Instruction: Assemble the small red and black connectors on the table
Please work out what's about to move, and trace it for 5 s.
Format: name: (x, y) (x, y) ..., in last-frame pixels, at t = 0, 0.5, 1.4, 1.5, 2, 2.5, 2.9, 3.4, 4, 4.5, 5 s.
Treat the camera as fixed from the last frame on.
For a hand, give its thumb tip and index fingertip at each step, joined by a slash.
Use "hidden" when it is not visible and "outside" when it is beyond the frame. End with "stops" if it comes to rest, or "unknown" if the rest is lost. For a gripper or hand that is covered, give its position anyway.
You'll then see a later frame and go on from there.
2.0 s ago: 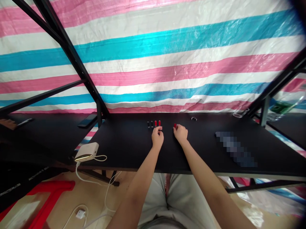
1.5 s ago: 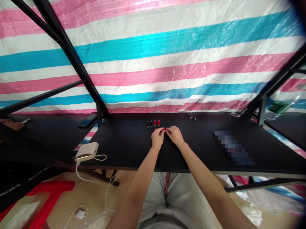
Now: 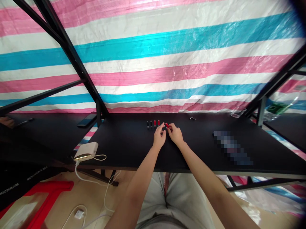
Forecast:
red connector sleeve: (167, 125) (165, 122) (165, 122) (165, 122) (165, 122) (165, 122) (165, 122) (165, 121) (162, 127) (163, 129) (163, 130)
left hand: (165, 131)/(164, 123) (157, 130)/(158, 127) (158, 129)/(159, 130) (158, 129)/(159, 130) (158, 129)/(159, 130) (157, 129)/(158, 130) (156, 128)/(158, 129) (157, 128)/(159, 129) (160, 126)/(160, 126) (164, 128)/(163, 128) (162, 128)/(163, 131)
right hand: (168, 128)/(168, 127) (164, 126)/(165, 126) (172, 127)/(171, 127) (172, 127)/(171, 127) (172, 127)/(171, 127) (168, 130)/(168, 128) (162, 132)/(162, 127) (165, 130)/(164, 126) (167, 129)/(165, 126) (167, 129)/(164, 127) (164, 131)/(163, 130)

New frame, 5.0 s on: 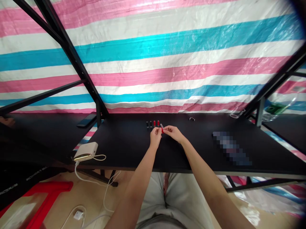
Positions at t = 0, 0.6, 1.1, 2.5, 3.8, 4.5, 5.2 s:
red connector sleeve: (162, 130) (174, 118) (177, 117) stops
red connector sleeve: (158, 122) (158, 122) (158, 122) hidden (159, 126) (160, 128) (162, 130)
clear gray connector body: (162, 126) hidden hidden (180, 117) stops
clear gray connector body: (158, 126) (158, 126) (158, 126) hidden (163, 127) (163, 125) (165, 130)
left hand: (162, 129)/(162, 131) (164, 131)/(163, 129) (164, 131)/(164, 129) (162, 130)/(158, 120) (160, 126)/(160, 127) (161, 127)/(160, 128) (161, 130)/(162, 130)
right hand: (164, 131)/(163, 130) (174, 121)/(175, 122) (177, 120)/(178, 120) (176, 126)/(175, 123) (166, 130)/(165, 126) (167, 128)/(166, 128) (163, 133)/(162, 131)

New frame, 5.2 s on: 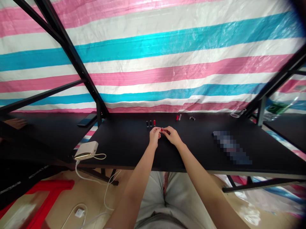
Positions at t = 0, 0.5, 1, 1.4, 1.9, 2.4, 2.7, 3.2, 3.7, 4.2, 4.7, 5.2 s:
red connector sleeve: (162, 130) (176, 120) stops
red connector sleeve: (154, 122) (154, 122) (154, 122) (154, 122) (154, 122) (154, 122) (157, 123) (162, 124) (160, 127) stops
clear gray connector body: (165, 130) (171, 126) (176, 122) (180, 120) stops
clear gray connector body: (154, 125) (154, 125) (154, 125) (154, 125) (154, 125) (159, 125) (161, 125) (166, 125) (165, 128) (164, 128) (165, 129) (182, 124)
left hand: (161, 129)/(161, 130) (162, 129)/(162, 130) (162, 130)/(163, 131) (163, 130)/(163, 131) (163, 130)/(163, 131) (162, 131)/(159, 123) (160, 129)/(154, 118) (161, 122)/(161, 123) (163, 128)/(163, 127) stops
right hand: (163, 132)/(162, 131) (175, 122)/(175, 122) (177, 122)/(177, 121) (179, 123)/(179, 122) (179, 123)/(181, 122) (171, 126)/(170, 125) (170, 127)/(169, 125) (170, 126)/(168, 126) (168, 128)/(167, 132) (166, 130)/(165, 127) (167, 131)/(167, 131) (181, 124)/(182, 124)

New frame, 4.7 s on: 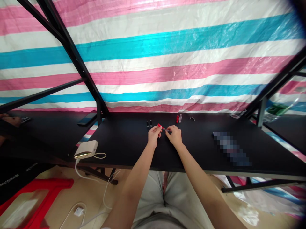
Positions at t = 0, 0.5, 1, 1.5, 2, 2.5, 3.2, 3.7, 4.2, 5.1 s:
red connector sleeve: (160, 126) (160, 126) (161, 126) (162, 127) (177, 121) stops
black connector sleeve: (151, 122) (151, 122) (151, 122) (151, 122) (151, 122) (151, 122) (151, 122) (157, 123) (163, 125) (163, 127)
clear gray connector body: (164, 129) (182, 124) stops
clear gray connector body: (151, 126) (151, 126) (151, 126) (151, 126) (151, 126) (151, 126) hidden hidden (166, 126) (167, 129)
left hand: (161, 127)/(161, 127) (162, 128)/(162, 128) (163, 128)/(162, 128) (165, 128)/(164, 129) (178, 124)/(178, 124) (179, 124)/(178, 124) (162, 126)/(157, 117) (155, 126)/(150, 117) (159, 121)/(162, 123) (166, 129)/(166, 131)
right hand: (167, 131)/(167, 131) (181, 124)/(181, 124) (180, 125)/(181, 125) (181, 126)/(184, 124) (187, 126)/(187, 124) (187, 125)/(186, 123) (185, 125)/(185, 123) (183, 126)/(182, 124) (172, 128)/(171, 126) (170, 130)/(168, 132)

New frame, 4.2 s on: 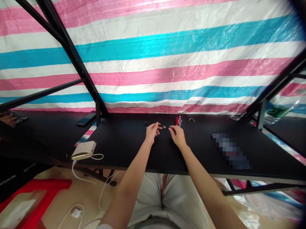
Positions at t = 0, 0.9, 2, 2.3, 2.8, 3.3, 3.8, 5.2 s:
black connector sleeve: (161, 126) (161, 129) (159, 129) (159, 130) (160, 130) (169, 129) (176, 126) (177, 126)
clear gray connector body: (164, 127) (166, 131) (163, 129) (164, 130) (180, 127) stops
left hand: (158, 123)/(160, 125) (164, 131)/(165, 132) (159, 128)/(159, 130) (162, 129)/(161, 131) (163, 130)/(161, 131) (171, 132)/(169, 131) (178, 127)/(176, 127) unknown
right hand: (171, 130)/(170, 128) (168, 131)/(166, 134) (166, 132)/(165, 130) (166, 133)/(165, 131) (180, 129)/(180, 128) (180, 128)/(180, 128) (180, 128)/(181, 128) (176, 129)/(176, 131)

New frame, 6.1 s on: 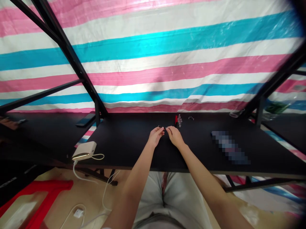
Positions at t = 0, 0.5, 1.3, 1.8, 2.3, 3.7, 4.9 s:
black connector sleeve: (161, 127) (161, 129) (158, 128) (160, 128) (176, 127) (161, 126) (165, 128)
clear gray connector body: (165, 128) (164, 129) (162, 128) (181, 127) (180, 127) (170, 126) (170, 129)
left hand: (164, 128)/(163, 129) (161, 127)/(161, 128) (158, 126)/(157, 127) (162, 127)/(161, 128) (176, 128)/(175, 127) (163, 127)/(163, 125) (166, 131)/(166, 122)
right hand: (167, 130)/(165, 130) (165, 131)/(164, 130) (165, 131)/(164, 130) (180, 129)/(181, 128) (181, 129)/(181, 129) (175, 130)/(174, 129) (171, 131)/(170, 130)

